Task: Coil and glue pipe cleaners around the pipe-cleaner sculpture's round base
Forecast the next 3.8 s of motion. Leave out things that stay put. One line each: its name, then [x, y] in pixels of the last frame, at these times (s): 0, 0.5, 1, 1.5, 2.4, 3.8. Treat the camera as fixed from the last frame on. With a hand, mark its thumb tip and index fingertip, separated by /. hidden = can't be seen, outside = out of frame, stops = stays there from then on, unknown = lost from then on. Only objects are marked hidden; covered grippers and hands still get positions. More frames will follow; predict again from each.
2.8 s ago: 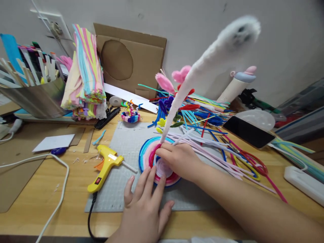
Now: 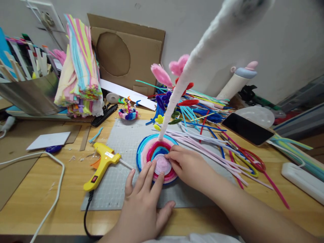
left hand: [170, 197]/[166, 173] [155, 190]/[161, 179] [145, 193]/[160, 176] [150, 188]/[159, 170] [153, 172]/[164, 157] [170, 188]/[153, 184]
right hand: [170, 160]/[164, 161] [168, 170]/[165, 163] stops

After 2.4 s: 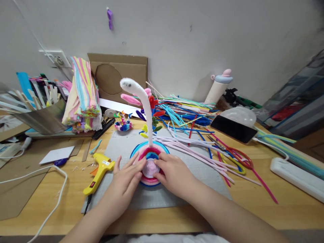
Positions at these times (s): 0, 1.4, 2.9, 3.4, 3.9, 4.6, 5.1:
left hand: [141, 174]/[150, 161] [143, 181]/[133, 181] [149, 190]/[145, 185] [152, 190]/[152, 181] [147, 195]/[143, 194] [137, 188]/[143, 198] [154, 192]/[147, 203]

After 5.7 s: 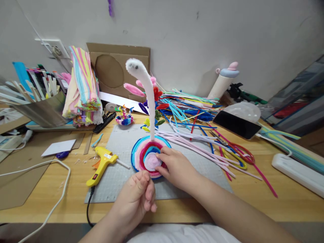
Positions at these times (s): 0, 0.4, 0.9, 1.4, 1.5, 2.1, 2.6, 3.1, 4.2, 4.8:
left hand: [148, 173]/[148, 183] [145, 171]/[147, 180] [143, 186]/[142, 198] [117, 167]/[114, 161] [134, 174]/[135, 163] [144, 172]/[150, 156] [151, 176]/[155, 158] [164, 190]/[159, 156] [160, 178]/[160, 159] [164, 183]/[161, 158]
right hand: [157, 168]/[155, 161] [157, 168]/[155, 160] [156, 168]/[155, 161] [157, 168]/[154, 160] [157, 167]/[154, 161] [156, 168]/[154, 160] [157, 168]/[154, 159] [160, 165]/[155, 161] [83, 180]/[91, 173] [124, 177]/[126, 160]

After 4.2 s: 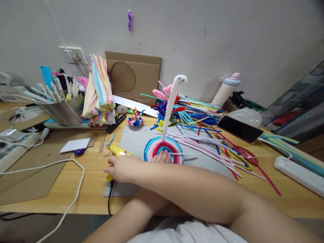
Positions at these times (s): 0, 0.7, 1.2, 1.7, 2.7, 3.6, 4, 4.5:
yellow hot glue gun: [116, 157] [122, 156] [187, 163] [260, 172] [191, 148] [189, 149] [191, 151] [195, 154]
left hand: [172, 175]/[172, 157] [176, 180]/[173, 157] [177, 185]/[173, 157] [169, 176]/[171, 156] [168, 169]/[170, 158] [166, 166]/[171, 158] stops
right hand: [105, 173]/[109, 168] [144, 170]/[145, 155] unknown

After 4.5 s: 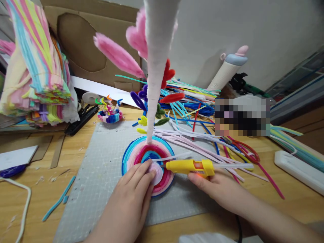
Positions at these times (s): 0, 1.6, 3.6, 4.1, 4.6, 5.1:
yellow hot glue gun: [193, 167] [196, 189] [221, 173] [226, 178] stops
left hand: [152, 187]/[159, 172] [138, 185]/[158, 174] [151, 187]/[158, 178] [148, 185]/[157, 175] [151, 188]/[159, 174] [152, 187]/[159, 173]
right hand: [187, 174]/[177, 167] [190, 196]/[186, 193] [219, 174]/[233, 189] [179, 160]/[165, 153] [175, 169]/[168, 167] [176, 177]/[166, 174]

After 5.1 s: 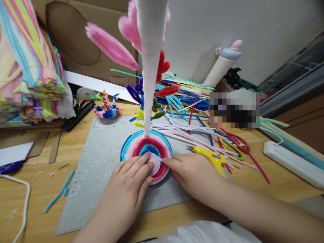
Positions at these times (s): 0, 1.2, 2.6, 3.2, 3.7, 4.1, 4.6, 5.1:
left hand: [150, 177]/[156, 164] [150, 178]/[157, 166] [152, 178]/[157, 164] [157, 188]/[156, 165] [162, 190]/[157, 166] [152, 180]/[158, 166] [143, 183]/[156, 167] [143, 182]/[157, 166]
right hand: [172, 167]/[163, 165] [174, 184]/[163, 178] [171, 173]/[168, 176] [170, 181]/[166, 185] [162, 182]/[160, 183] [164, 182]/[159, 184] [170, 187]/[162, 188] [169, 180]/[174, 187]

